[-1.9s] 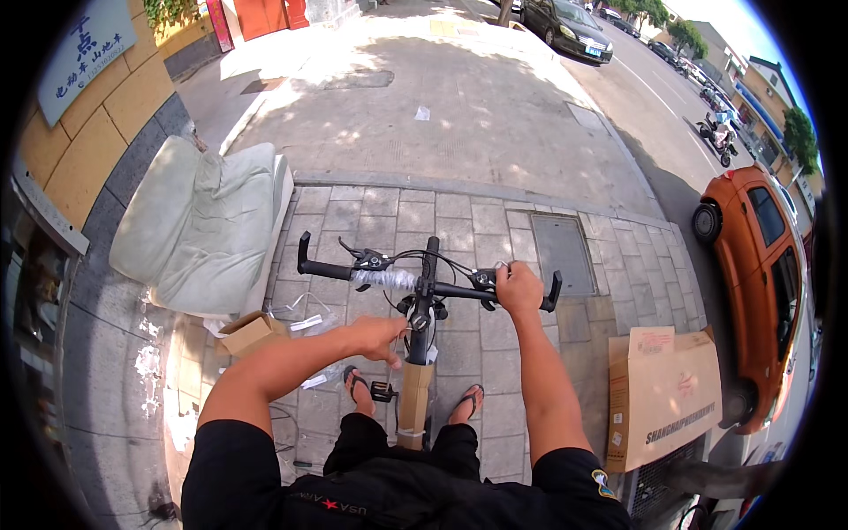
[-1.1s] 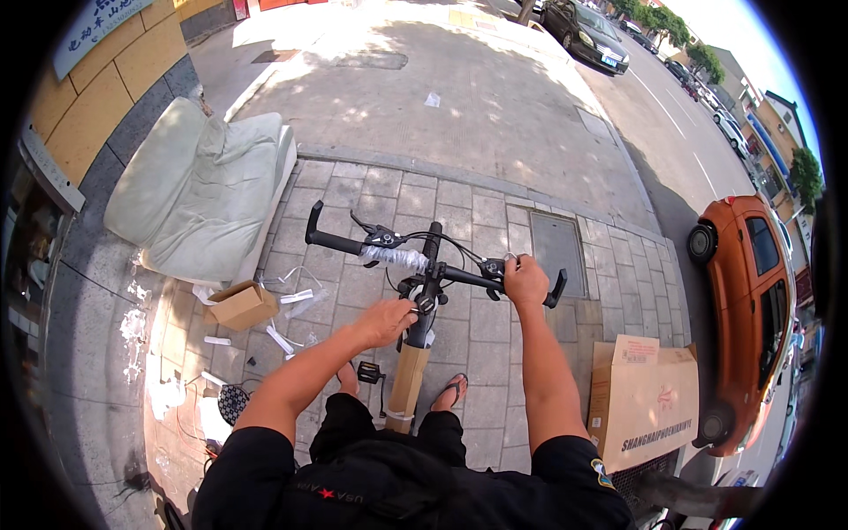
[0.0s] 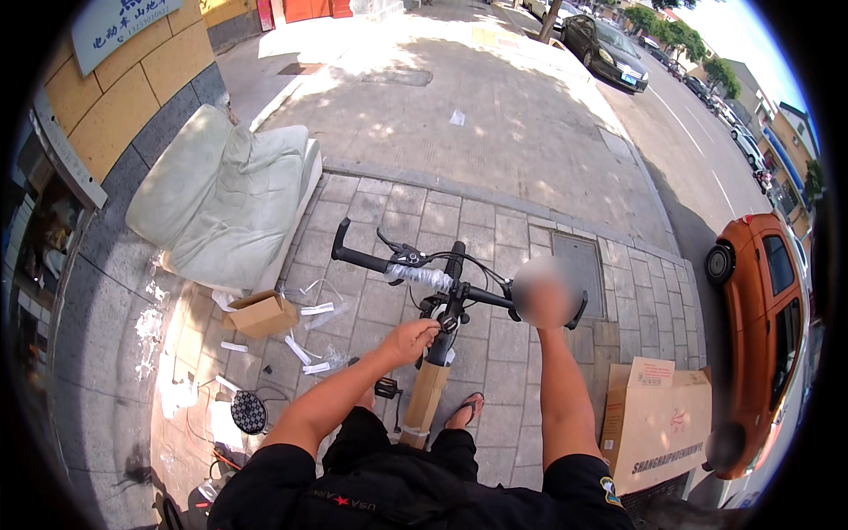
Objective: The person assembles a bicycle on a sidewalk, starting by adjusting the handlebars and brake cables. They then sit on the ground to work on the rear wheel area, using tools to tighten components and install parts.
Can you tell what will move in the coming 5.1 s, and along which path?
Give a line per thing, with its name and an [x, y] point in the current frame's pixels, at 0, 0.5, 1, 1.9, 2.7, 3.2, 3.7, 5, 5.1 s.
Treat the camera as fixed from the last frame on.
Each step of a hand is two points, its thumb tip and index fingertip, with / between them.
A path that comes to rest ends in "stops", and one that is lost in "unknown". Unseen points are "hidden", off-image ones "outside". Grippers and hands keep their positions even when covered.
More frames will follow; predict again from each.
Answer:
left hand: [434, 331]/[438, 329] [434, 328]/[437, 334] [435, 325]/[435, 333] [421, 353]/[420, 343] [417, 363]/[417, 336] [421, 346]/[420, 330] [418, 335]/[418, 327] [428, 326]/[430, 328] [428, 327]/[431, 328]

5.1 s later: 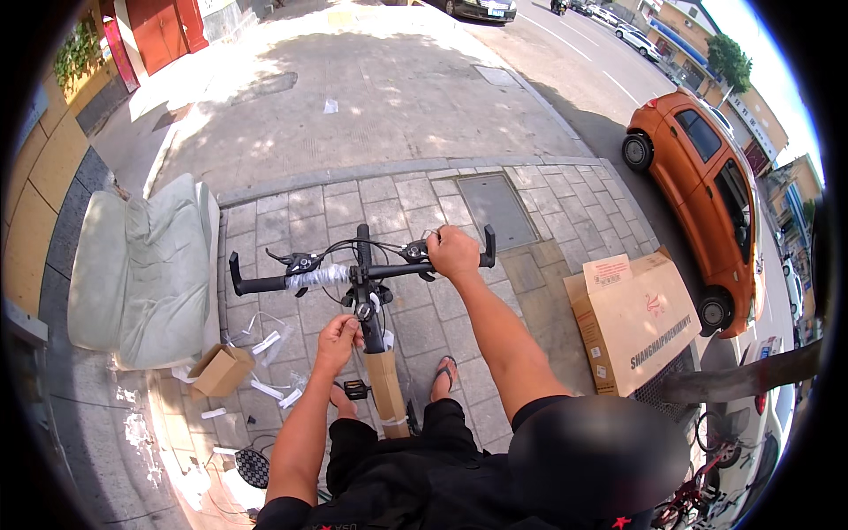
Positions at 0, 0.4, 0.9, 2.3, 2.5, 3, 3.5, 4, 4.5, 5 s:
silver hex key: [355, 341] [356, 336] [357, 336] [348, 344] [346, 346] [349, 327] [352, 330] [356, 348] [353, 325] [353, 323]
left hand: [354, 321]/[359, 321] [352, 321]/[358, 325] [353, 318]/[361, 328] [351, 317]/[360, 331] [349, 319]/[354, 334] [351, 318]/[352, 327] [352, 318]/[353, 331] [372, 339]/[359, 342] [361, 329]/[355, 336] [358, 327]/[350, 336]

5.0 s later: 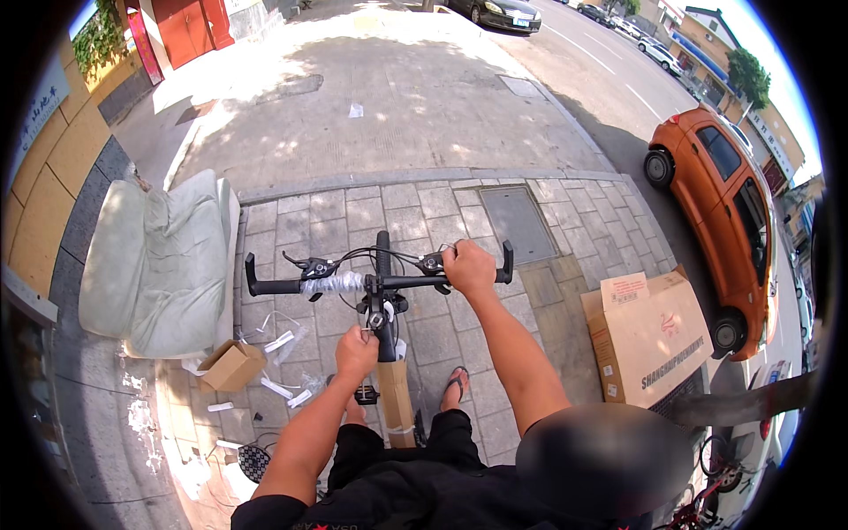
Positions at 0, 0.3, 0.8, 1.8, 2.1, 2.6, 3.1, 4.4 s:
silver hex key: [367, 330] [367, 333] [373, 333] [370, 323] [371, 331] [371, 332] [361, 367] [350, 355]
left hand: [371, 334]/[363, 343] [371, 333]/[365, 342] [375, 331]/[369, 339] [373, 325]/[376, 326] [370, 324]/[372, 325] [366, 325]/[373, 327] [362, 322]/[371, 331] [363, 322]/[370, 334]

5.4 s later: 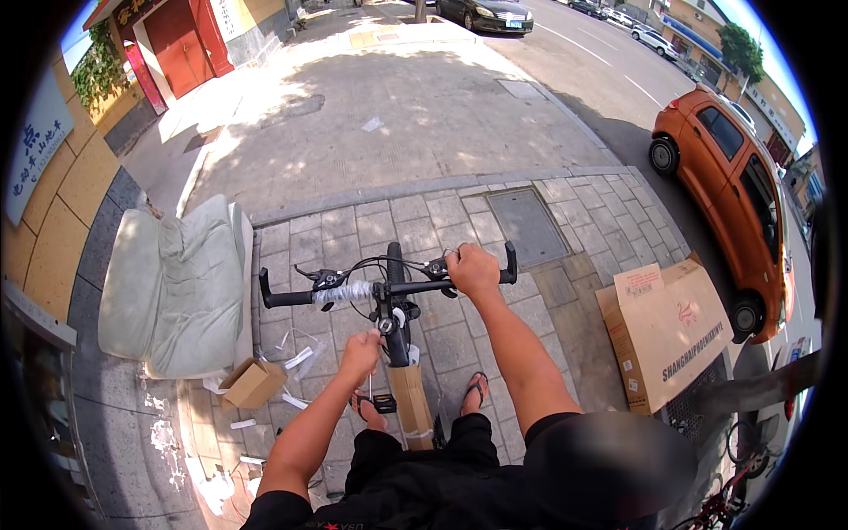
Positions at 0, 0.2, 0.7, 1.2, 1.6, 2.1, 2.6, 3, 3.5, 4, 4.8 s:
silver hex key: [371, 376] [370, 377] [368, 373] [376, 328] [376, 331] [375, 336] [378, 335] [380, 335] [377, 330] [379, 335] [378, 342]

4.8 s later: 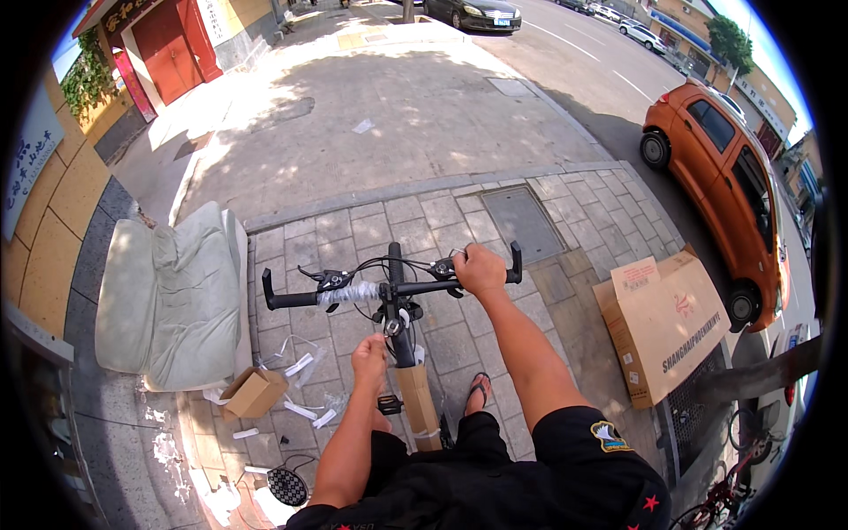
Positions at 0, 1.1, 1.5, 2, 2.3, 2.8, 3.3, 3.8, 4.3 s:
silver hex key: [384, 346] [377, 352] [369, 372] [369, 376] [373, 379] [366, 376] stops

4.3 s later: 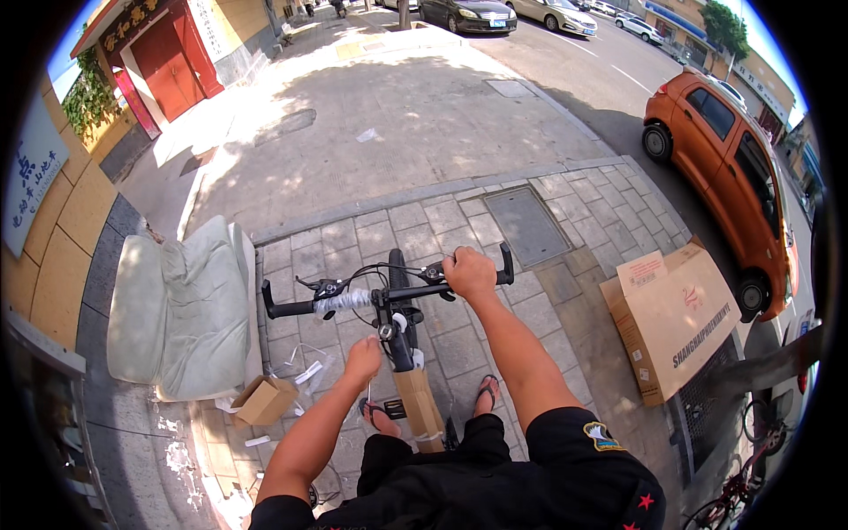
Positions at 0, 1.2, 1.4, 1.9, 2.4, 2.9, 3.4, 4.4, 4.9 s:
silver hex key: [370, 387] [376, 339] [376, 341] [380, 344] [383, 346] [383, 334] [382, 348] [381, 352] [377, 378]

